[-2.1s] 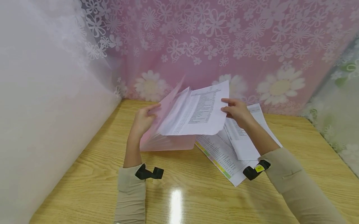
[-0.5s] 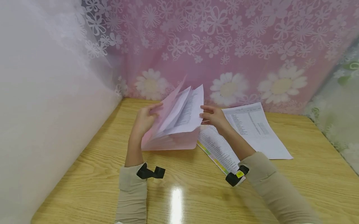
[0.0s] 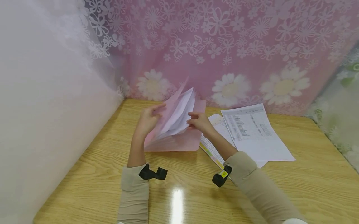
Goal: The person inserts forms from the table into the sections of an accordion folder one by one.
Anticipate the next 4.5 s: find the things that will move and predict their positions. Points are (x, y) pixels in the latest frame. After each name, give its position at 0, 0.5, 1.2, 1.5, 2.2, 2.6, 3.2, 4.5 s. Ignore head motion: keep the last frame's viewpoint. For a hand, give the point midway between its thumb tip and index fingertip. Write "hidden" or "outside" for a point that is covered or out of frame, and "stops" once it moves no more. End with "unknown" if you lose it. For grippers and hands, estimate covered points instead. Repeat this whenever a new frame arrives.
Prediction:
right hand: (191, 117) (189, 119) (198, 113) (221, 113) (276, 132) (286, 144) (286, 149) (275, 146)

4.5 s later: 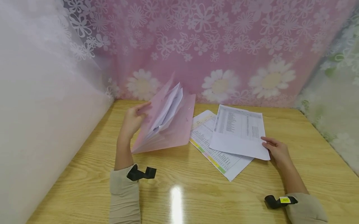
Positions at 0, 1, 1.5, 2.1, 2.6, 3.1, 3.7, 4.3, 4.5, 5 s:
white form with gray table: (239, 131) (237, 127) (232, 124) (228, 118) (222, 113) (213, 109) (204, 106) (200, 111) (196, 111) (193, 112)
right hand: (264, 139) (264, 137) (260, 134) (256, 127) (251, 121) (242, 116) (234, 112) (229, 114) (225, 113) (222, 111)

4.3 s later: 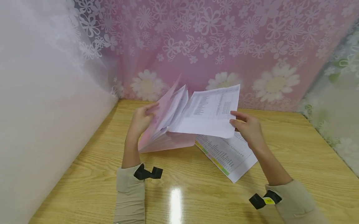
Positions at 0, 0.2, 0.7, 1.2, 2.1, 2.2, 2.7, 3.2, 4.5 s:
white form with gray table: (208, 112) (204, 112) (201, 113) (194, 114) (186, 118) (186, 118) (183, 119) (180, 121) (178, 121)
right hand: (234, 116) (231, 115) (227, 113) (219, 113) (200, 118) (199, 118) (193, 119) (189, 120) (190, 120)

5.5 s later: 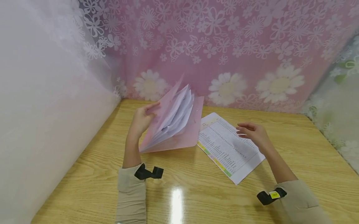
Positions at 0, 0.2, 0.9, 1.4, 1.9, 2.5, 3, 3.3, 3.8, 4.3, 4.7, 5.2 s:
form with yellow-green stripe: (230, 146) (230, 146) (230, 146) (232, 146) (235, 137) (234, 136) (229, 135) (230, 134) (230, 134) (227, 134) (229, 132) (232, 126)
right hand: (242, 126) (249, 132) (258, 145) (258, 147) (260, 149) (258, 148) (251, 143) (250, 142) (250, 141) (248, 146) (251, 144) (254, 138)

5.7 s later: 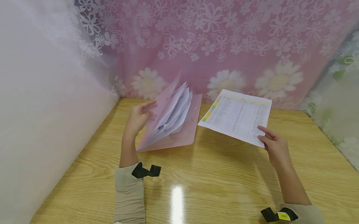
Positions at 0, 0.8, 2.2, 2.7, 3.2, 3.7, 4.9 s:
form with yellow-green stripe: (237, 116) (226, 111) (212, 112) (205, 114) (198, 115) (192, 117) (184, 123)
right hand: (259, 130) (250, 123) (236, 119) (229, 119) (219, 117) (206, 119) (193, 124)

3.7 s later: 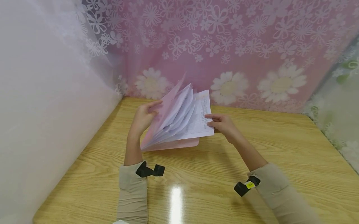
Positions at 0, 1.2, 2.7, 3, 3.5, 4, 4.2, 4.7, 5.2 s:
pink accordion folder: (170, 122) (171, 122) (174, 123) (177, 124) (182, 126) stops
form with yellow-green stripe: (196, 118) (188, 123) (188, 128) (190, 130) hidden hidden hidden hidden hidden
left hand: (164, 107) (165, 107) (168, 108) (174, 110) (188, 118) (203, 133) (207, 139) (210, 147) (209, 147)
right hand: (210, 120) (196, 124) (207, 132) (207, 137) (210, 142) stops

